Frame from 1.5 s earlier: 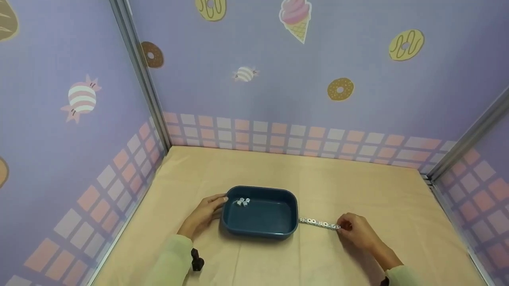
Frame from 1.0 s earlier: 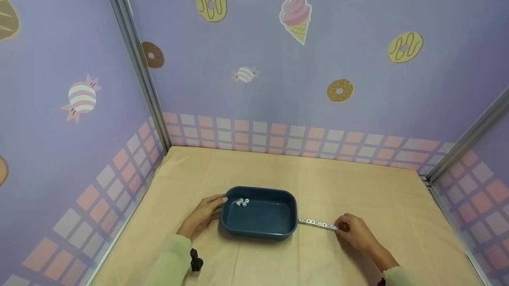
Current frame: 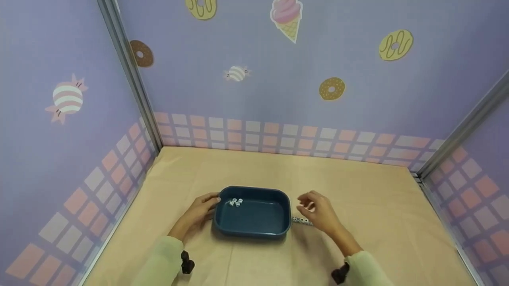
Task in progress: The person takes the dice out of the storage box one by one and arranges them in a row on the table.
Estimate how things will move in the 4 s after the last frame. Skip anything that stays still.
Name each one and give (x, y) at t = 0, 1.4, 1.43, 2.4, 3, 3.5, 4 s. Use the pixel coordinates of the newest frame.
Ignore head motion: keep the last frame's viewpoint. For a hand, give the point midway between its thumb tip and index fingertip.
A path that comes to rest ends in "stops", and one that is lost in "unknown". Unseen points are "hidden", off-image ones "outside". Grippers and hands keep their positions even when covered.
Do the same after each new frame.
small white die: (240, 200) (240, 200) (240, 201) (243, 206) (245, 207) (271, 203) (334, 217)
right hand: (294, 201) (239, 198) (238, 198) (240, 204) (241, 203) (268, 201) (329, 214)

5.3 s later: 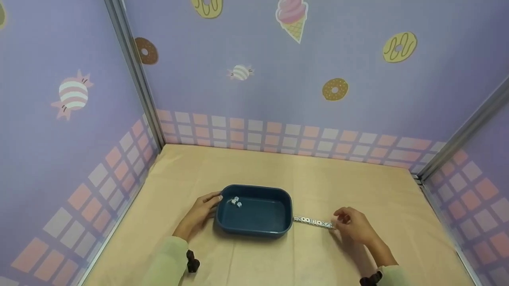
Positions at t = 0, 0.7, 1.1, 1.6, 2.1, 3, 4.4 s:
small white die: (239, 204) (239, 204) (239, 204) (238, 204) (241, 210) (316, 209) (339, 227)
right hand: (329, 216) (265, 198) (244, 194) (237, 202) (238, 207) (311, 206) (334, 224)

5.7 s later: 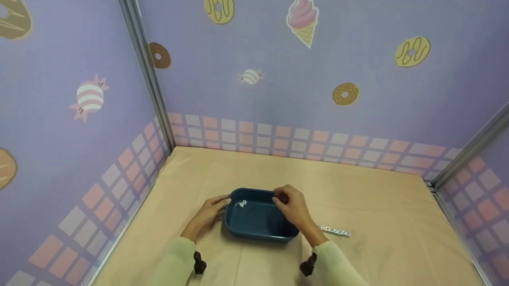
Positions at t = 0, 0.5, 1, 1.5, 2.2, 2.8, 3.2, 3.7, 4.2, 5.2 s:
small white die: (244, 202) (244, 202) (244, 202) (244, 202) (248, 211) (289, 199) (334, 211) (355, 232) stops
right hand: (270, 192) (246, 194) (245, 196) (241, 200) (245, 207) (285, 197) (330, 208) (351, 229) (348, 231) (327, 211)

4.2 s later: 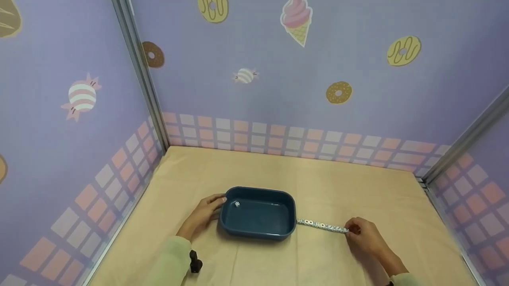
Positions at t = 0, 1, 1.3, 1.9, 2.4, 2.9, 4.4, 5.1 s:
small white die: (237, 204) (237, 204) (237, 204) (237, 204) (237, 203) (238, 209) (346, 221) (351, 232)
right hand: (343, 227) (322, 208) (291, 200) (246, 197) (235, 202) (236, 205) (341, 219) (347, 228)

